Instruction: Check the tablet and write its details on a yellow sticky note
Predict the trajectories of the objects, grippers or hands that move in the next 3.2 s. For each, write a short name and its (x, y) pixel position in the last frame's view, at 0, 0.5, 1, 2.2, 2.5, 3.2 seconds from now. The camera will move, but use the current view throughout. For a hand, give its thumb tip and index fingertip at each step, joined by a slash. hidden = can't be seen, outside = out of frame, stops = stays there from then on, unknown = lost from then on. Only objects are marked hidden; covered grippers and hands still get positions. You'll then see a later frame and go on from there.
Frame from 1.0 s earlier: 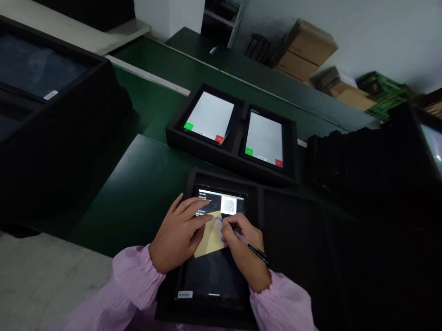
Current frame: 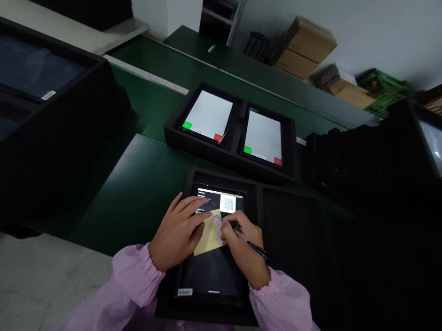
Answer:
yellow sticky note: (209, 235) (210, 235) (211, 240) (246, 228) (244, 229) (270, 229)
black and clear pen: (249, 243) (250, 245) (243, 248) (261, 282) (261, 284) (306, 254)
left hand: (199, 223)/(212, 215) (206, 228)/(205, 222) (203, 228)/(206, 224) (231, 242)/(244, 237) (230, 239)/(241, 236) (216, 279)/(213, 275)
right hand: (224, 222)/(223, 228) (236, 216)/(230, 205) (226, 234)/(226, 220) (244, 247)/(247, 245) (243, 248)/(246, 247) (296, 224)/(299, 212)

